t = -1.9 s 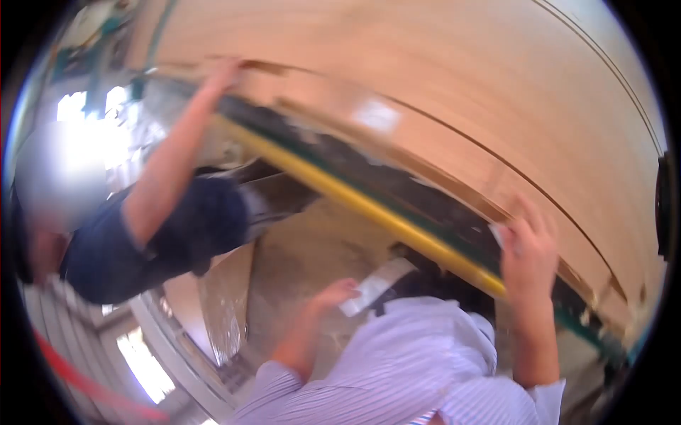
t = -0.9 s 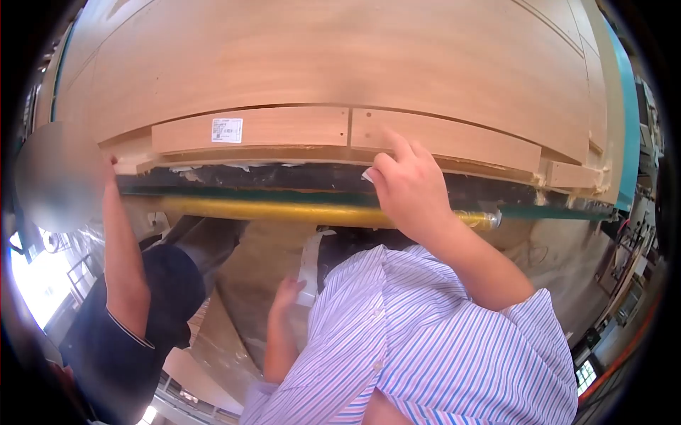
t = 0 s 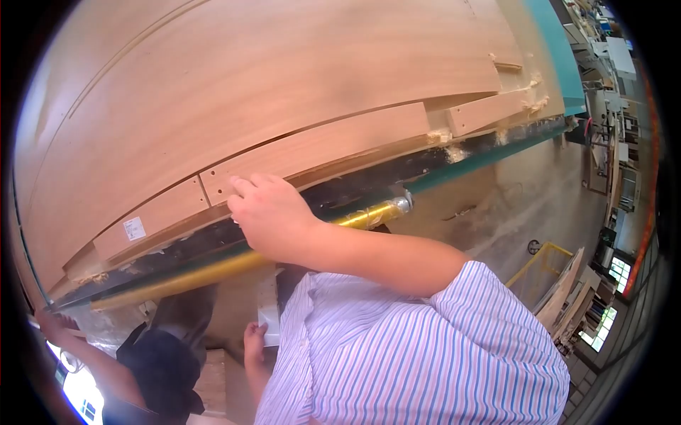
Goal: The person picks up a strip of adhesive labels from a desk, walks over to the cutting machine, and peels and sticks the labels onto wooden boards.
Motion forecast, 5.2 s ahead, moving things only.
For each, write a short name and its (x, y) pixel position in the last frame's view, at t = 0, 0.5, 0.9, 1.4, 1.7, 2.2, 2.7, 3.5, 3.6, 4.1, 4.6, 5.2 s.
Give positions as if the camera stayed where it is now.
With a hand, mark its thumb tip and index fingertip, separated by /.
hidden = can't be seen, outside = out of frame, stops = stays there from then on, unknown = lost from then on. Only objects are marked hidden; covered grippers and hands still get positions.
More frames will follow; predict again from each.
long white strip of adhesive labels: (268, 306) (271, 306) (277, 310) (276, 310) (275, 308) (261, 329) (324, 346) (460, 304) (487, 284) (519, 201) (500, 177) (495, 180)
small white printed label: (233, 217) (335, 127) (301, 148) (303, 148) stops
small white printed label: hidden hidden hidden hidden hidden hidden (306, 313) (447, 280) (470, 262) (505, 189) (497, 180) (522, 114)
left hand: (264, 325)/(263, 326) (268, 323)/(267, 324) (274, 326)/(273, 327) (275, 325)/(274, 326) (273, 323)/(272, 325) (253, 324)/(251, 323) (328, 366)/(318, 352) (456, 315)/(453, 303) (480, 280)/(475, 271) (514, 192)/(509, 196) (499, 181)/(495, 185) (494, 193)/(492, 197)
right hand: (245, 220)/(245, 209) (335, 124)/(340, 125) (299, 162)/(300, 156) (293, 171)/(297, 164) (292, 135)/(289, 121) (251, 131)/(246, 94) (326, 319)/(313, 321) (480, 309)/(498, 288) (494, 284)/(511, 266) (525, 194)/(517, 186) (511, 176)/(504, 172) (531, 109)/(529, 109)

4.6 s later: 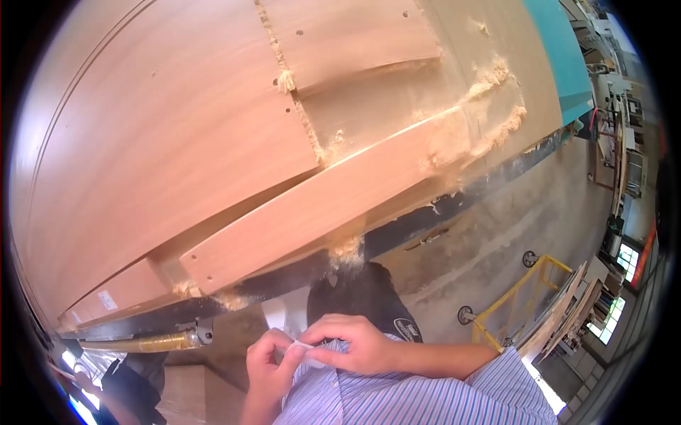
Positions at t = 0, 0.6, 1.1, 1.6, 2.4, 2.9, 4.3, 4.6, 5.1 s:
long white strip of adhesive labels: (298, 345) (279, 354) (269, 397) (259, 418) outside outside (196, 410) (210, 382) (174, 388)
small white printed label: (301, 344) (378, 220) (320, 202) (323, 203) stops
left hand: (301, 348)/(294, 351) (262, 377)/(262, 378) (259, 404)/(260, 406) (248, 423)/(248, 424) outside outside outside/(160, 409) (169, 419)/(161, 362) outside/(131, 384)
right hand: (314, 354)/(307, 341) (379, 226)/(374, 225) (328, 235)/(315, 229) (237, 213)/(217, 153) outside outside outside outside outside

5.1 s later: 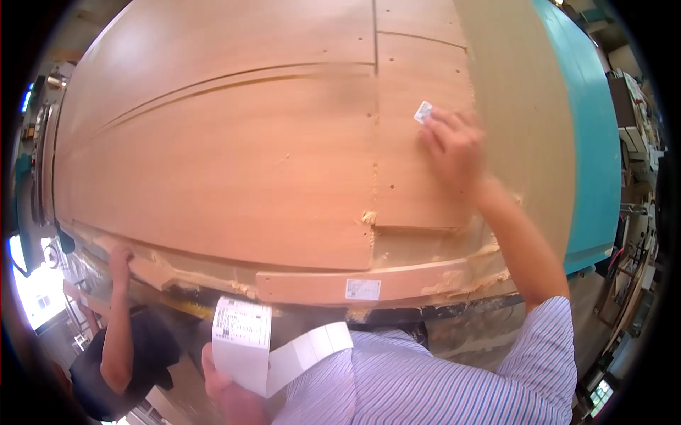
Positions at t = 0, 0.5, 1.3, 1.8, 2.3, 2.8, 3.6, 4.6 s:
long white strip of adhesive labels: (257, 353) (222, 378) (220, 420) (239, 406) (240, 365) (249, 333) (212, 312) outside
small white printed label: (243, 323) (218, 353) (214, 400) (229, 382) (456, 63) outside outside outside
small white printed label: hidden hidden hidden hidden hidden hidden (199, 270) (196, 422)
left hand: (221, 374)/(223, 344) (201, 396)/(204, 391) (217, 414)/(214, 406) (232, 399)/(229, 393) (200, 366)/(201, 358) (201, 346)/(203, 325) (192, 333)/(192, 325) (202, 419)/(201, 415)
right hand: (432, 125)/(437, 115) (344, 194)/(356, 173) outside/(207, 410) (228, 396)/(228, 390) (460, 46)/(454, 49) outside (324, 76)/(321, 88) outside/(197, 424)

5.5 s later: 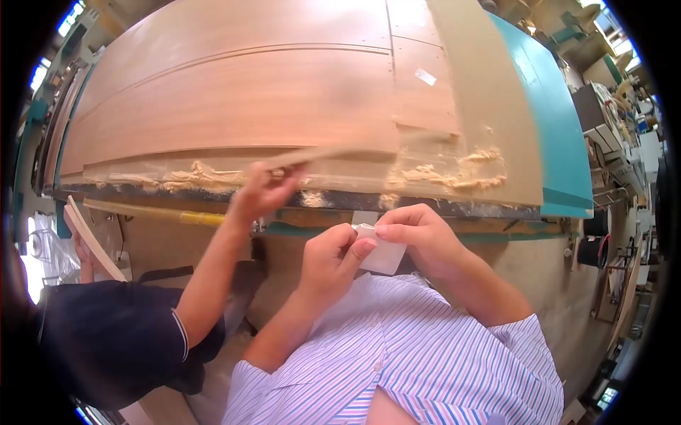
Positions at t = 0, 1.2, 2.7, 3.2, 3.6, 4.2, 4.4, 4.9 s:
long white strip of adhesive labels: (381, 248) (344, 243) hidden (335, 137) (313, 125) (201, 223) (194, 233) (187, 261)
small white printed label: (365, 229) (498, 55) hidden outside stops
small white printed label: hidden hidden hidden hidden hidden (255, 252) (227, 259) (192, 257)
left hand: (374, 241)/(355, 251) (291, 204)/(313, 209) (308, 118)/(315, 124) (311, 119)/(319, 124) (267, 91)/(282, 87) (145, 188)/(154, 180) (146, 211)/(156, 200) (170, 251)/(169, 239)
right hand: (381, 229)/(376, 240) (499, 46)/(499, 50) outside outside/(404, 2) (332, 159)/(323, 157) (226, 253)/(217, 229) (211, 268)/(195, 226) (181, 259)/(178, 234)

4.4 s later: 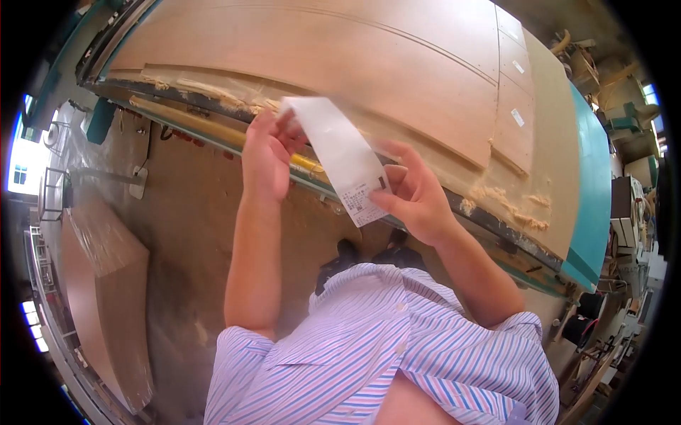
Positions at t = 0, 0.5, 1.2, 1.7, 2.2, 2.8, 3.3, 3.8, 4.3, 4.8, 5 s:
long white strip of adhesive labels: (343, 157) (352, 181) (358, 193) (302, 214) (264, 256) (173, 234) (120, 182) (97, 126) (96, 112) (90, 111) (94, 104)
small white printed label: (365, 199) (351, 180) (346, 158) (363, 83) (375, 62) (325, 67) stops
small white printed label: hidden hidden hidden (289, 190) (249, 259) (172, 227) (120, 174) (98, 114) (95, 101) (90, 95) (94, 85)
left hand: (270, 114)/(282, 110) (331, 162)/(328, 149) (348, 166)/(354, 167) (279, 189)/(284, 197) (241, 247)/(247, 253) (166, 220)/(169, 226) (116, 176)/(119, 179) (99, 118)/(103, 116) (99, 101)/(101, 104) stops
right hand: (375, 198)/(372, 149) (362, 174)/(358, 147) (364, 152)/(361, 151) (370, 72)/(371, 78) (378, 58)/(378, 61) (333, 42)/(346, 27) (263, 45)/(274, 35) (101, 110)/(101, 107) (99, 99)/(101, 98) (95, 92)/(96, 91) (99, 83)/(101, 82)

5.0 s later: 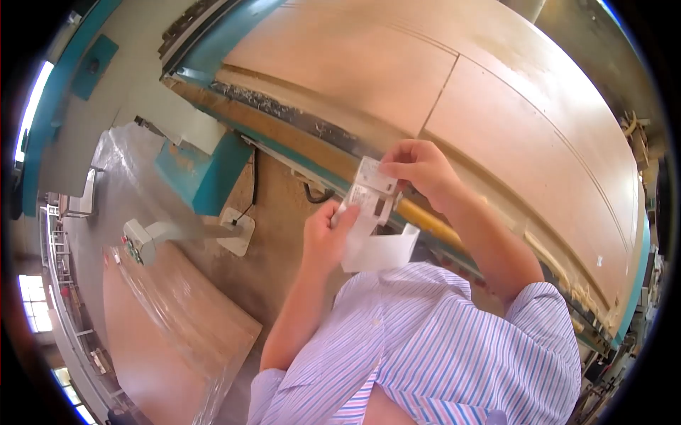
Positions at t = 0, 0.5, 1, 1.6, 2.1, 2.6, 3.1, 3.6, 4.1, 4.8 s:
long white strip of adhesive labels: (367, 234) (343, 217) (337, 235) (332, 242) (331, 216) (450, 253) (475, 253) (457, 243) (441, 232) (499, 236)
small white printed label: (377, 175) (431, 52) (423, 59) (420, 68) (418, 77) stops
left hand: (356, 207)/(352, 219) (314, 216)/(316, 218) (308, 230)/(310, 236) (296, 237)/(301, 240) (313, 217)/(305, 206) (421, 288)/(431, 285) (459, 250)/(467, 230) (462, 201)/(460, 180) (445, 104)/(426, 88) (481, 257)/(492, 233)
right hand: (383, 169)/(386, 167) (437, 53)/(438, 56) (428, 60)/(430, 60) (394, 56)/(399, 34) (378, 195)/(378, 241) (455, 238)/(458, 220) (483, 277)/(486, 262) (457, 291)/(454, 274) (443, 297)/(440, 289) (508, 231)/(505, 221)

